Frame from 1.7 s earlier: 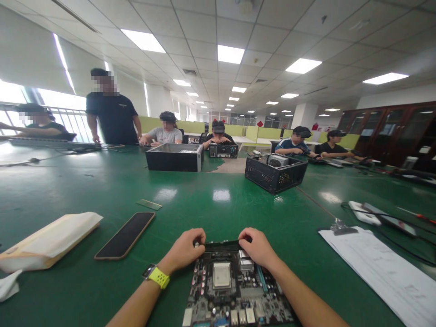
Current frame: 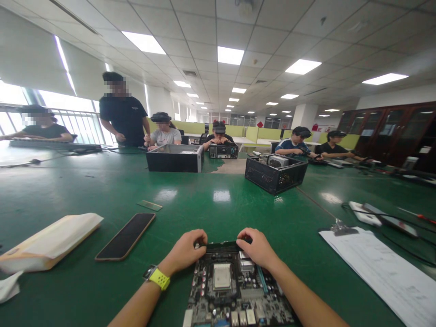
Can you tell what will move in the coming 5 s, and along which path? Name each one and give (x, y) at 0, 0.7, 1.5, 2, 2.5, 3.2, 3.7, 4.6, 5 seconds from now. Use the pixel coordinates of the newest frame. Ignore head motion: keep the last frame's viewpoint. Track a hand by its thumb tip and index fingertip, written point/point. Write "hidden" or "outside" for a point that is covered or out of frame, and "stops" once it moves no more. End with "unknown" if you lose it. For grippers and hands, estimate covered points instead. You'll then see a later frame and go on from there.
black computer motherboard: (236, 285) (236, 285) (240, 277) (275, 218) (267, 230) (236, 259) (237, 271) stops
left hand: (201, 249)/(205, 247) (201, 250)/(205, 247) (202, 237)/(204, 236) (205, 232)/(202, 234) (206, 234)/(203, 236) (210, 250)/(210, 226) (205, 243)/(208, 240) stops
right hand: (240, 241)/(238, 241) (239, 241)/(238, 239) outside/(194, 276) (250, 227)/(251, 217) (234, 244)/(241, 245) (234, 235)/(236, 223) (241, 236)/(236, 236) (238, 237)/(235, 238) (237, 235)/(235, 232)

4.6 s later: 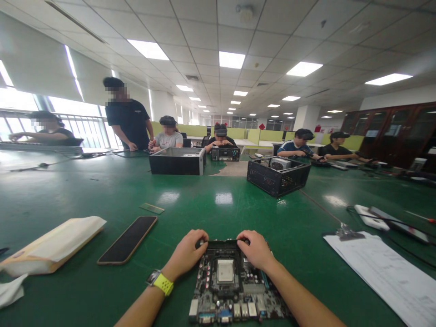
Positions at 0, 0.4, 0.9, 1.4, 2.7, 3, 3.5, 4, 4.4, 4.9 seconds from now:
black computer motherboard: (238, 276) (238, 276) (239, 276) (239, 276) (271, 225) (247, 262) (242, 267) (234, 286) stops
left hand: (206, 244)/(208, 245) (207, 245)/(209, 244) (206, 238)/(207, 239) (203, 231)/(202, 235) (204, 232)/(204, 236) (207, 239)/(209, 229) (211, 248)/(217, 229) (204, 250)/(207, 249) (204, 250)/(208, 250) (206, 244)/(208, 240)
right hand: (240, 241)/(237, 242) (239, 239)/(237, 236) (192, 324)/(206, 284) (179, 326)/(205, 282) (242, 236)/(246, 230) (215, 282)/(216, 265) (244, 238)/(241, 235) (236, 248)/(231, 248) (237, 247)/(233, 248) (216, 266)/(219, 261)

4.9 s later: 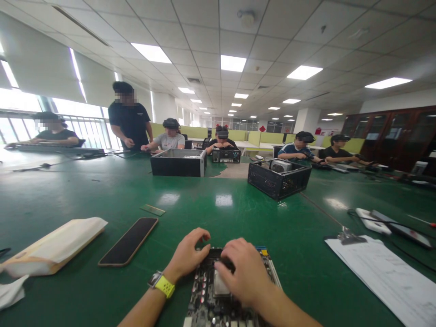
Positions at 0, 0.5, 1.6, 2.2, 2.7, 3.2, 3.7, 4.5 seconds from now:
black computer motherboard: (235, 288) (244, 269) (247, 250) (231, 268) (232, 275) stops
left hand: (207, 246)/(209, 242) (205, 236)/(204, 235) (210, 243)/(212, 233) (207, 247)/(210, 238) (204, 244)/(207, 244) (204, 245)/(207, 244) (205, 244)/(207, 242) (206, 236)/(206, 233)
right hand: (217, 269)/(221, 264) (200, 309)/(206, 278) (214, 275)/(216, 270) (235, 241)/(233, 236) (240, 238)/(232, 238) (237, 239)/(232, 237) (211, 264)/(213, 251) (177, 323)/(197, 284)

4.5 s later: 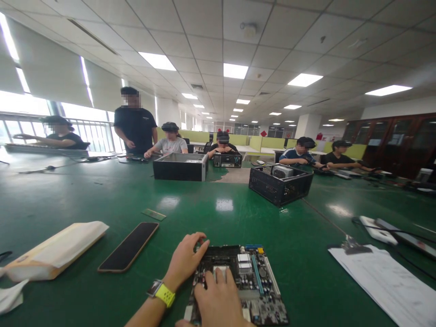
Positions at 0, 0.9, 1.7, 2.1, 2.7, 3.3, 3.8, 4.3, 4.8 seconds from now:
black computer motherboard: (234, 284) (278, 221) (238, 271) (238, 276) (239, 285) (238, 284) (238, 284) (242, 283) (249, 268)
left hand: (207, 242)/(207, 239) (207, 243)/(206, 241) (212, 260)/(211, 235) (213, 258)/(213, 238) (209, 252)/(211, 251) (209, 249)/(211, 251) (208, 251)/(211, 250) (205, 246)/(207, 242) (204, 243)/(206, 241)
right hand: outside/(197, 292) (262, 232)/(263, 229) (227, 249)/(228, 237) (239, 244)/(240, 241) (245, 246)/(240, 247) (245, 243)/(239, 244) (243, 246)/(239, 245) outside/(190, 299) (213, 313)/(209, 309)

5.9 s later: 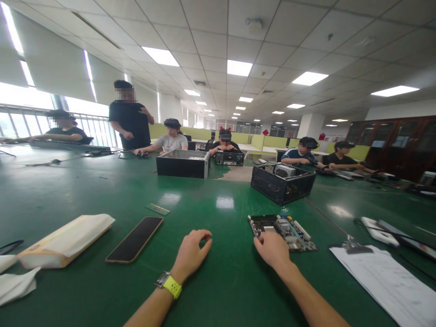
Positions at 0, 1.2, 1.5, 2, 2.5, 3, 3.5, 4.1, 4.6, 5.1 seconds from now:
black computer motherboard: (280, 233) (248, 278) (247, 282) (247, 282) (246, 281) (247, 281) (247, 282) (247, 282) (251, 279) (288, 224)
left hand: (210, 241)/(212, 238) (218, 256)/(222, 235) (215, 248)/(217, 249) (217, 248)/(217, 249) (214, 248)/(216, 250) (215, 248)/(217, 249) (216, 248)/(218, 249) (216, 248)/(218, 248) (213, 239)/(215, 241) (214, 240)/(215, 241)
right hand: (256, 238)/(260, 246) (247, 244)/(244, 243) (249, 246)/(243, 245) (249, 246)/(243, 245) (250, 246)/(244, 245) (250, 246)/(244, 245) (250, 245)/(242, 245) (250, 245)/(244, 242) (197, 323)/(211, 268) (269, 229)/(273, 225)

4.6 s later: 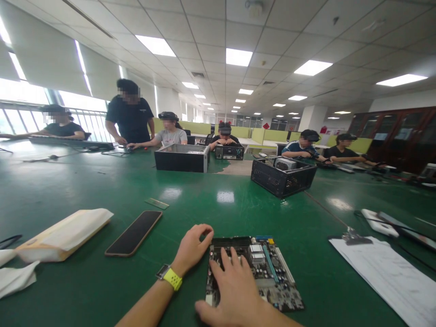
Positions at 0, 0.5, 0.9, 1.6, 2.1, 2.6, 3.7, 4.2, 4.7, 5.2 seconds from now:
black computer motherboard: (249, 271) (288, 217) (289, 216) (242, 266) (239, 275) stops
left hand: (212, 232)/(214, 234) (212, 233)/(214, 234) (214, 234)/(215, 237) (219, 248)/(219, 224) (213, 239)/(215, 237) (210, 238)/(215, 238) (213, 239)/(218, 240) (212, 238)/(216, 239) (212, 233)/(215, 234) (207, 225)/(208, 227)
right hand: (196, 313)/(210, 260) (268, 222)/(273, 218) (268, 224)/(272, 224) (244, 237)/(245, 228) (250, 241)/(244, 242) (250, 239)/(244, 240) (250, 240)/(244, 242) (248, 242)/(242, 242) (243, 241)/(240, 238) (186, 306)/(201, 281)

